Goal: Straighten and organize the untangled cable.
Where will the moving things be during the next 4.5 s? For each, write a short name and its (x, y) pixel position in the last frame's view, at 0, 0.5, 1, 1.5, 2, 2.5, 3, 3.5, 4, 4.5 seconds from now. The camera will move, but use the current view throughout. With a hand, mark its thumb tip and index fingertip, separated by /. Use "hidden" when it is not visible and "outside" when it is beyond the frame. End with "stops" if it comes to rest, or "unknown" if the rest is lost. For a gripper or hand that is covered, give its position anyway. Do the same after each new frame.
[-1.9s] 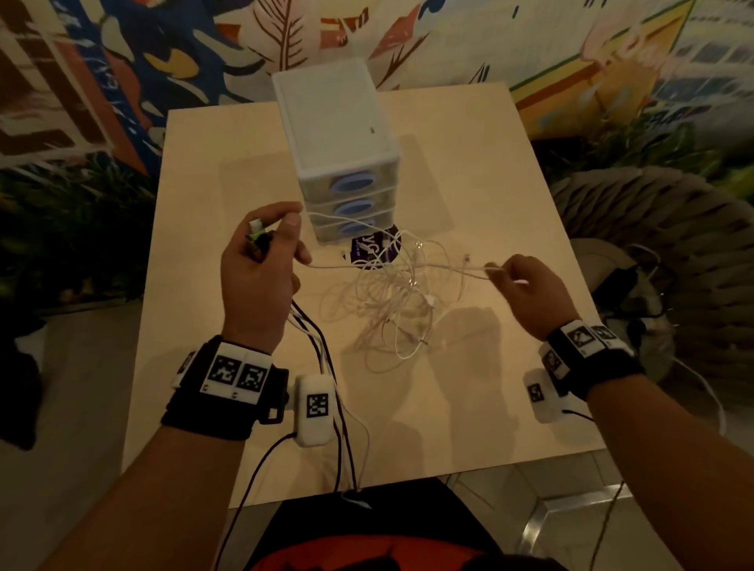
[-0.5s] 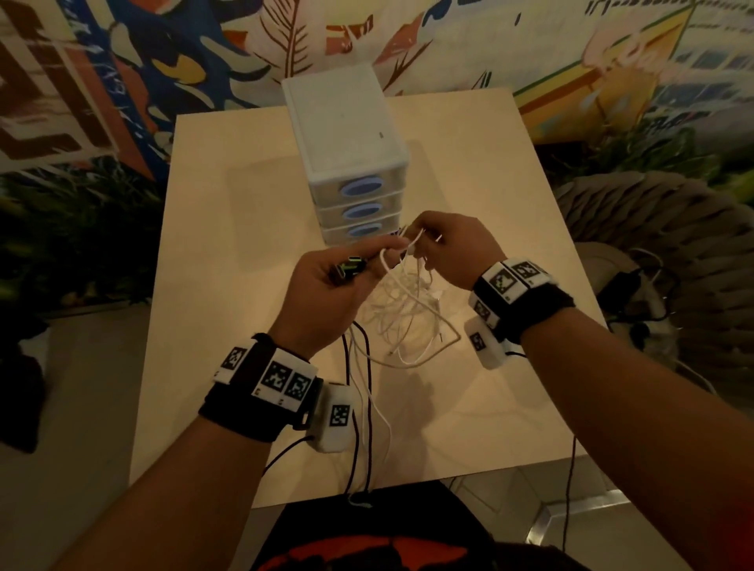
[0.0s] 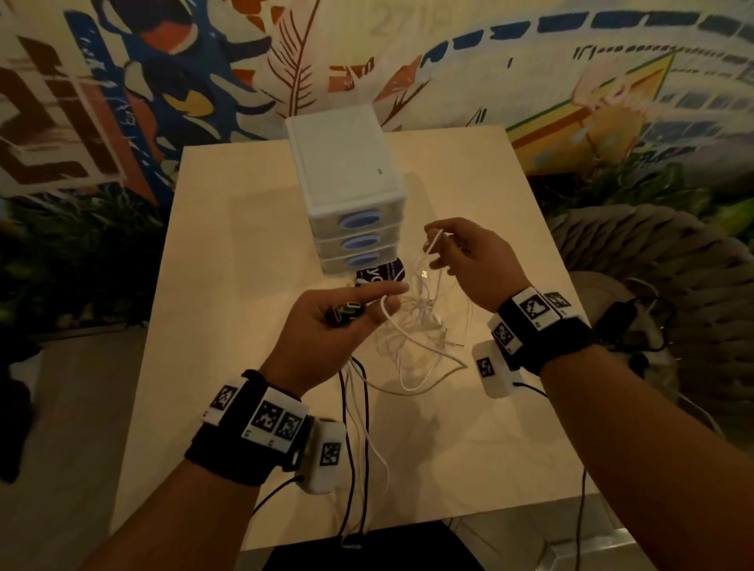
bundle of black and white cables: (353, 377) (352, 391) (331, 394) (356, 371) (339, 371) (347, 404) (366, 414) (329, 361) (319, 366) (316, 383)
white cable: (430, 347) (445, 339) (454, 336) (416, 352) (401, 381) (479, 491) (465, 500) (447, 330) (469, 437) (393, 491)
left hand: (388, 302)/(398, 284) (397, 320)/(405, 309) (368, 326)/(381, 324) (368, 253)/(376, 259) (321, 237)/(333, 268) (405, 286)/(391, 288) (459, 336)/(439, 340) (315, 228)/(326, 246) (303, 248)/(286, 236) (319, 252)/(302, 254)
right hand: (438, 231)/(425, 232) (442, 245)/(435, 234) (523, 254)/(496, 237) (398, 283)/(436, 262) (381, 321)/(394, 332) (481, 322)/(488, 352) (429, 331)/(429, 352) (507, 386)/(515, 422) (477, 536)/(496, 568) (467, 568)/(467, 534)

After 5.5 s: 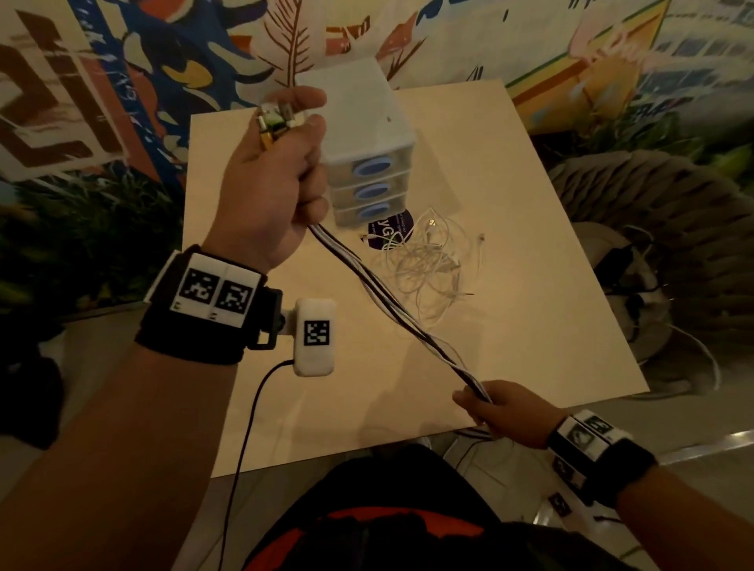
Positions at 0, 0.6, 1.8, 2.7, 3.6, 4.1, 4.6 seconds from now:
bundle of black and white cables: (379, 294) (392, 318) (407, 232) (448, 286) (406, 304) (403, 309) (422, 296)
white cable: (445, 347) (460, 369) hidden hidden hidden hidden hidden
white USB cable: hidden hidden hidden hidden (450, 272) (490, 254) (454, 265)
left hand: (320, 128)/(324, 110) (337, 143)/(345, 130) (421, 202)/(437, 213) (461, 220)/(445, 226) (390, 210)/(403, 227) (395, 218)/(410, 236) (432, 184)/(430, 191)
right hand: (453, 392)/(478, 420) (490, 442)/(510, 465) (390, 235)/(380, 250) (386, 184)/(382, 197) (474, 252)/(492, 259) (489, 192)/(489, 202) (423, 225)/(426, 219)

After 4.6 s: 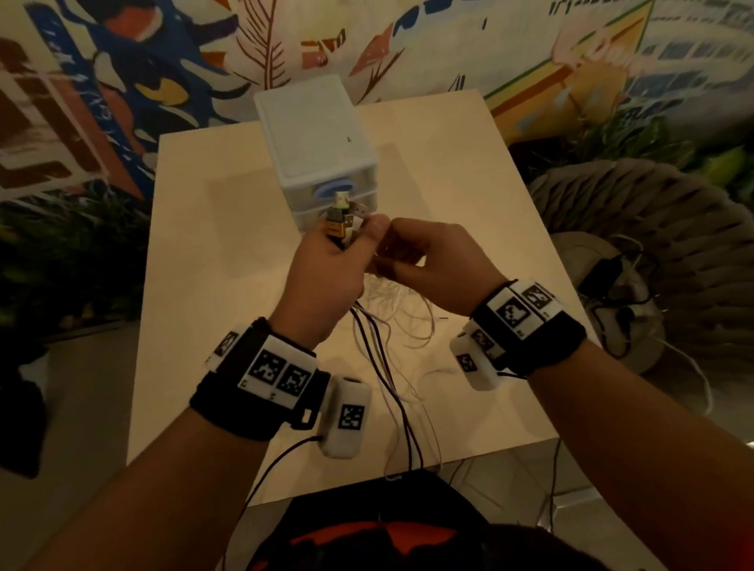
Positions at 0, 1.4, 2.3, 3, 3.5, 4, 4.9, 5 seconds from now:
bundle of black and white cables: (371, 336) (357, 343) (364, 337) (342, 323) (343, 336) (334, 352) (335, 346) (334, 342)
white USB cable: (406, 300) (415, 229) (388, 280) (377, 249) (398, 245) (380, 247) (349, 252) (347, 252)
left hand: (376, 216)/(379, 221) (381, 252)/(365, 242) (368, 232)/(381, 248) (316, 204)/(333, 213) (347, 235)/(335, 232) (338, 259)/(340, 266) (344, 249)/(325, 231) (346, 247)/(322, 224)
right hand: (369, 260)/(373, 252) (427, 222)/(420, 237) (386, 295)/(382, 279) (382, 261)/(392, 272) (404, 223)/(407, 238) (382, 241)/(384, 261) (350, 273)/(365, 253) (346, 271)/(362, 255)

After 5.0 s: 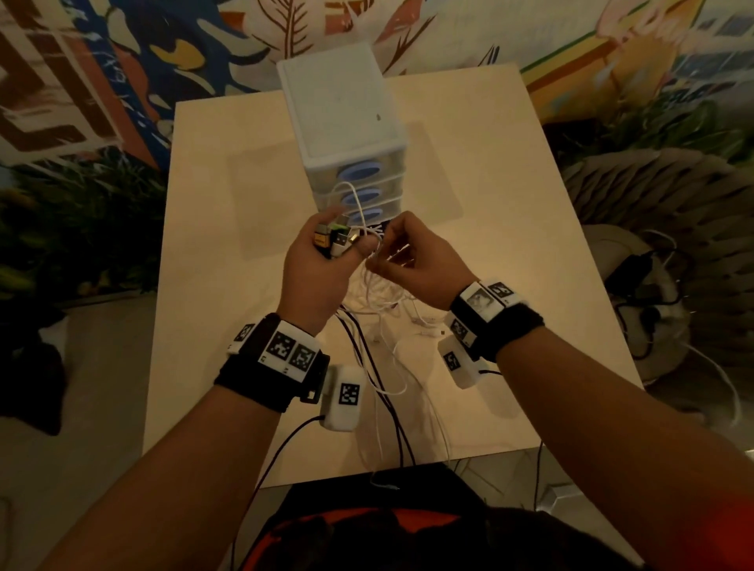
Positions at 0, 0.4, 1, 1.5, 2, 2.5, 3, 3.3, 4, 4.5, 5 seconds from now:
bundle of black and white cables: (356, 336) (345, 333) (336, 320) (347, 327) (345, 338) (334, 342) (352, 347) (348, 326) (350, 340) (354, 358) (365, 340)
white USB cable: (372, 241) (380, 243) (361, 253) (373, 229) (381, 219) (396, 215) (388, 210) (372, 181) (372, 223) (381, 183) (414, 221)
left hand: (372, 237)/(348, 210) (360, 227)/(326, 188) (344, 211)/(320, 180) (353, 233)/(332, 194) (377, 246)/(367, 231) (339, 252)/(330, 254) (383, 245)/(373, 245) (357, 217)/(361, 235) (383, 251)/(377, 232) (388, 271)/(377, 264) (375, 248)/(378, 228)
right hand: (371, 261)/(388, 245) (399, 231)/(401, 238) (381, 262)/(378, 199) (375, 228)/(364, 227) (373, 221)/(370, 218) (425, 190)/(420, 192) (398, 176)/(394, 175) (364, 254)/(366, 244) (397, 241)/(393, 238) (423, 208)/(419, 211) (420, 210)/(411, 195)

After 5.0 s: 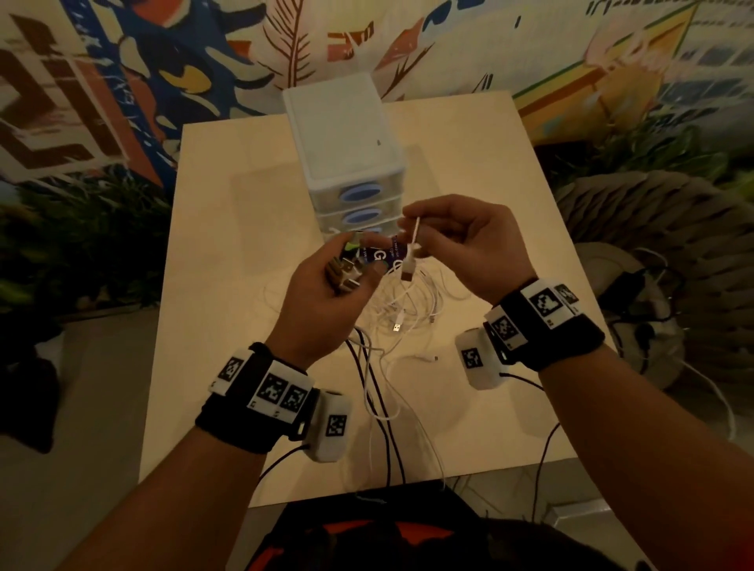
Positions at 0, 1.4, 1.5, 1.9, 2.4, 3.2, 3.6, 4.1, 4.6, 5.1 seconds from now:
bundle of black and white cables: (365, 356) (339, 345) (341, 333) (341, 317) (341, 333) (335, 325) (348, 343) (351, 325) (351, 351) (348, 343)
white USB cable: (412, 241) (349, 180) (354, 179) (362, 230) (382, 179) (429, 104) (335, 106) (389, 182) (401, 210) (350, 301)
left hand: (375, 266)/(378, 247) (359, 206)/(354, 192) (343, 201)/(348, 189) (316, 189)/(325, 203) (366, 223)/(353, 202) (304, 201)/(303, 208) (365, 199)/(358, 219) (356, 194)/(363, 223) (347, 204)/(359, 223) (345, 187)/(342, 242)
right hand: (419, 231)/(410, 217) (360, 184)/(362, 192) (362, 187)/(361, 193) (377, 233)/(380, 240) (398, 162)/(387, 163) (432, 141)/(424, 161) (355, 154)/(352, 174) (365, 190)/(357, 193) (358, 210)/(353, 221) (408, 198)/(405, 235)

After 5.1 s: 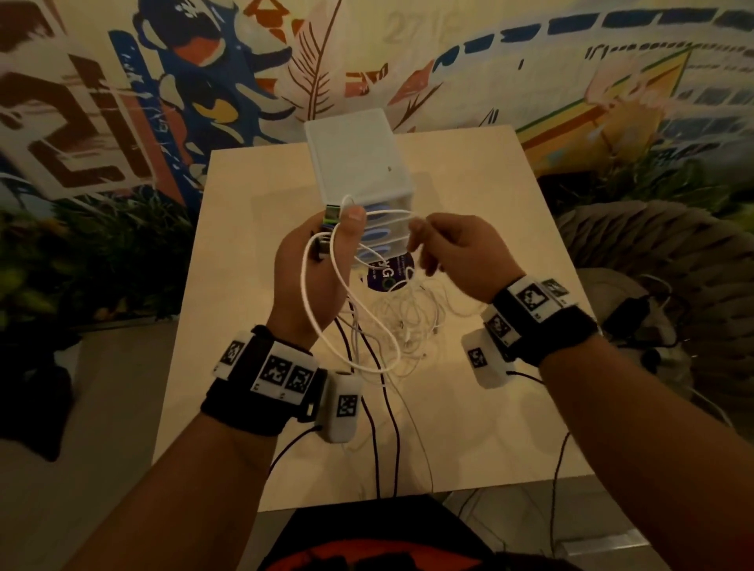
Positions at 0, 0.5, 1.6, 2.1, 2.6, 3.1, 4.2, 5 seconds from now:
bundle of black and white cables: (357, 341) (350, 348) (331, 429) (336, 415) (322, 379) (336, 400) (366, 368) (358, 419)
white USB cable: (359, 306) (443, 338) (328, 403) (404, 376) (402, 486) (380, 480) hidden hidden
left hand: (358, 204)/(354, 251) (337, 234)/(345, 250) (352, 302)/(355, 312) (380, 322)/(364, 307) (304, 249)/(313, 272) (324, 266)/(328, 316) (356, 258)/(377, 289) (379, 308)/(401, 334)
right hand: (414, 217)/(411, 250) (568, 279)/(552, 313) (438, 434)/(431, 432) (409, 303)/(413, 324) (451, 450)/(457, 461) (438, 455)/(431, 433) (356, 374)/(390, 405) (435, 370)/(439, 300)

